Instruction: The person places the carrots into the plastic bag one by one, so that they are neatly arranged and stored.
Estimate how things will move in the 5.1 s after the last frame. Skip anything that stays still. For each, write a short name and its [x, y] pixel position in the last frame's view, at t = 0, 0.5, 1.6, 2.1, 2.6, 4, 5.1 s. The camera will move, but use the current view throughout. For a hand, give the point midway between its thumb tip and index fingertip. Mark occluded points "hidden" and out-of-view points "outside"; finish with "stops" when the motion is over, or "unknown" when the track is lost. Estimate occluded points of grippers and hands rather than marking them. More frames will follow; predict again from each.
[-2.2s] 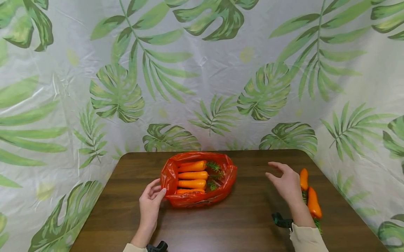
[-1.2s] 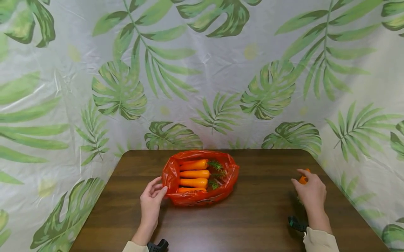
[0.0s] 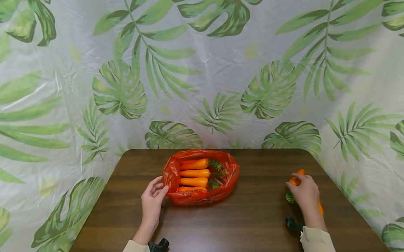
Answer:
orange carrot with green top: [296, 180] [288, 179] [285, 176] [284, 172] [280, 168] [254, 152] [219, 161]
right hand: [291, 178] [285, 180] [287, 175] [288, 170] [285, 167] [259, 153] [227, 159]

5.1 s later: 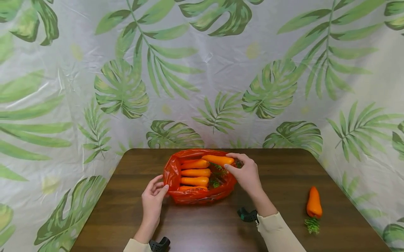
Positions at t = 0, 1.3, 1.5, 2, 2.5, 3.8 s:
orange carrot with green top: [220, 160] [196, 171] stops
right hand: [228, 159] [204, 166] [203, 167] [201, 168] [202, 169] [219, 162]

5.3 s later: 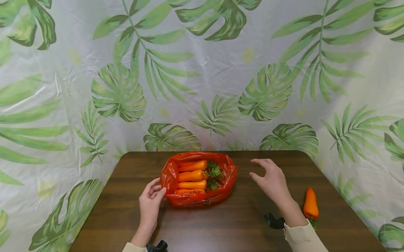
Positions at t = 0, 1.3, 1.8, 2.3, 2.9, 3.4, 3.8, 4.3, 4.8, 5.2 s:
orange carrot with green top: [311, 204] [311, 204] [311, 204] [311, 204] [310, 202] [304, 201] [302, 200] [299, 198] [297, 189] [292, 184]
right hand: [252, 167] [286, 186] [299, 192] [300, 194] [302, 199] [301, 201] [297, 200] [296, 198] [300, 189] [297, 184]

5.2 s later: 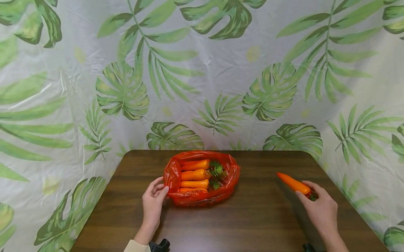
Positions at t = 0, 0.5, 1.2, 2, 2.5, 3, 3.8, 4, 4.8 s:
orange carrot with green top: [295, 185] [287, 176] [271, 168] [253, 160] [239, 159] [225, 160] [211, 162] [208, 162] [195, 165]
right hand: [300, 185] [293, 177] [279, 169] [261, 161] [247, 160] [233, 160] [219, 161] [215, 161] [202, 162]

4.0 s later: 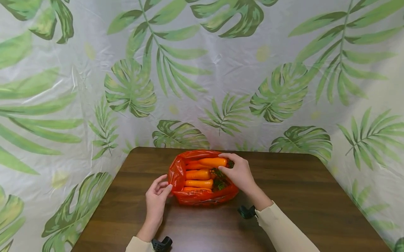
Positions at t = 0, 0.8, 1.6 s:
orange carrot with green top: [214, 162] [200, 164] [197, 166]
right hand: [221, 161] [208, 162] [203, 163]

